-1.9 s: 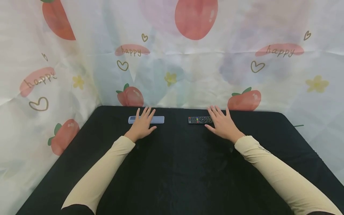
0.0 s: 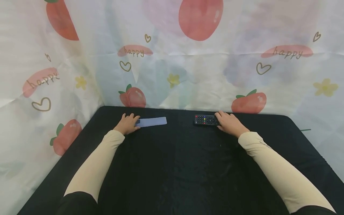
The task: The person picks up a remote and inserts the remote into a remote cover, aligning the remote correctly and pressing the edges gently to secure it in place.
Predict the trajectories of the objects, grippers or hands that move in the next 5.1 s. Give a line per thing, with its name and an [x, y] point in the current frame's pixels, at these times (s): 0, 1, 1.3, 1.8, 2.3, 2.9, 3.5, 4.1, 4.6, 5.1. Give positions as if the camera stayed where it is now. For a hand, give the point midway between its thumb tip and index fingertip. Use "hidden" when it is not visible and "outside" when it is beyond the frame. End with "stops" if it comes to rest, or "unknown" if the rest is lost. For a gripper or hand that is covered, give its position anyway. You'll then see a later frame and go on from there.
black remote control: [212, 121] [212, 127] [210, 129] [208, 126] [206, 127] [204, 128] [201, 124] [196, 123] [193, 128] [190, 132]
translucent lavender remote cover: [149, 122] [152, 127] [151, 128] [151, 129] [150, 131] [157, 135] [163, 133] stops
left hand: [146, 122] [147, 130] [152, 122] [158, 126] [158, 131] [162, 134] [167, 134] [168, 135] [169, 133] [170, 133]
right hand: [222, 121] [223, 128] [220, 129] [216, 127] [215, 127] [213, 127] [211, 124] [205, 122] [203, 126] [201, 130]

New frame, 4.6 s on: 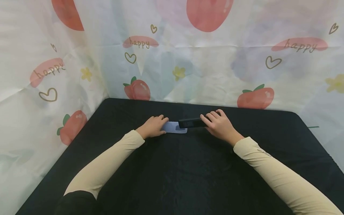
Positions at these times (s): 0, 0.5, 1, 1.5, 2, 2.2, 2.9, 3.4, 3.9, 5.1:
black remote control: [198, 123] [195, 127] [193, 128] [194, 128] [194, 129] [194, 129] [195, 127] [197, 125] [199, 116] [198, 114]
translucent lavender remote cover: [169, 127] [169, 127] [171, 130] [172, 131] [172, 132] [172, 132] [172, 131] [167, 125] [167, 112] [167, 112]
left hand: [173, 127] [174, 127] [181, 124] [183, 127] [185, 126] [185, 126] [184, 122] [186, 121] [187, 116] [188, 113]
right hand: [208, 121] [205, 125] [204, 127] [205, 127] [206, 127] [206, 127] [206, 127] [205, 125] [208, 119] [206, 115]

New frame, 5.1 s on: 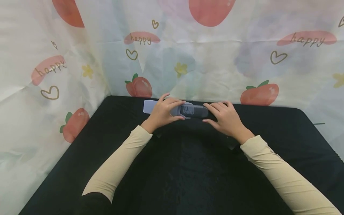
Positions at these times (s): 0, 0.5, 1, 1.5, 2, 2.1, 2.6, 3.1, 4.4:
translucent lavender remote cover: [169, 109] [171, 111] [172, 114] [170, 114] [178, 120] [179, 119] [183, 125] [182, 124] [180, 110]
left hand: [190, 111] [194, 111] [186, 113] [187, 113] [190, 118] [191, 118] [196, 122] [196, 120] [191, 110]
right hand: [209, 113] [208, 113] [209, 114] [206, 115] [216, 111] [220, 110] [220, 110] [216, 111] [216, 111]

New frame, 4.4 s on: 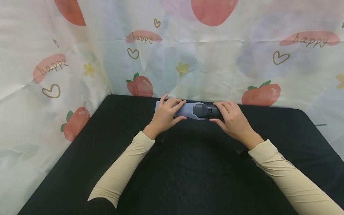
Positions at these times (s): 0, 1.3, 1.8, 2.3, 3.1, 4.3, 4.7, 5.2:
black remote control: [202, 111] [202, 118] [198, 99] [192, 101] [189, 100] [187, 103] [186, 103] [185, 105]
translucent lavender remote cover: [181, 110] [179, 113] [183, 86] [180, 83] [181, 88] [174, 95] [172, 96] [171, 100]
left hand: [192, 109] [190, 114] [188, 96] [183, 96] [185, 105] [183, 109] [186, 110] [190, 114]
right hand: [218, 111] [213, 120] [209, 107] [201, 108] stops

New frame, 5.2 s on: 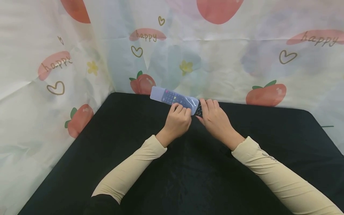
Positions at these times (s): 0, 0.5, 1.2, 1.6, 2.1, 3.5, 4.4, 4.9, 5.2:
black remote control: [188, 104] [193, 109] [195, 124] [195, 127] [194, 129] [190, 103] [191, 108] [191, 134] [192, 135]
translucent lavender remote cover: [175, 99] [174, 105] [177, 125] [173, 128] [173, 129] [180, 93] [179, 104] [180, 135] [181, 137]
left hand: [193, 113] [193, 117] [199, 117] [200, 118] [200, 120] [190, 114] [192, 116] [199, 124] [197, 125]
right hand: [205, 108] [212, 112] [213, 123] [209, 126] [207, 129] [207, 111] [210, 113] [208, 131] [211, 132]

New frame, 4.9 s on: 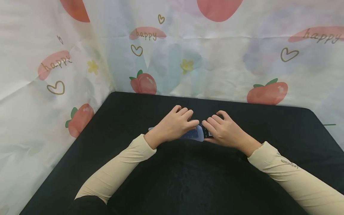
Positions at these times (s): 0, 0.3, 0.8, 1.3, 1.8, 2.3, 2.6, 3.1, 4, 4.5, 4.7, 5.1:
black remote control: [192, 134] [192, 134] [193, 135] [192, 132] [197, 119] [198, 124] [196, 124] [195, 124] [187, 101] [186, 101] [185, 103] [186, 109]
translucent lavender remote cover: [180, 134] [182, 136] [178, 134] [177, 130] [188, 118] [190, 122] [190, 123] [188, 122] [180, 95] [181, 98] [179, 100] [178, 104]
left hand: [199, 124] [197, 124] [203, 125] [203, 123] [177, 111] [181, 117] [183, 118] [183, 117] [193, 113] [192, 113] [192, 115] [194, 120]
right hand: [209, 130] [212, 131] [210, 135] [208, 131] [219, 123] [218, 126] [217, 127] [210, 127] [205, 113] [204, 113] [203, 113] [204, 118]

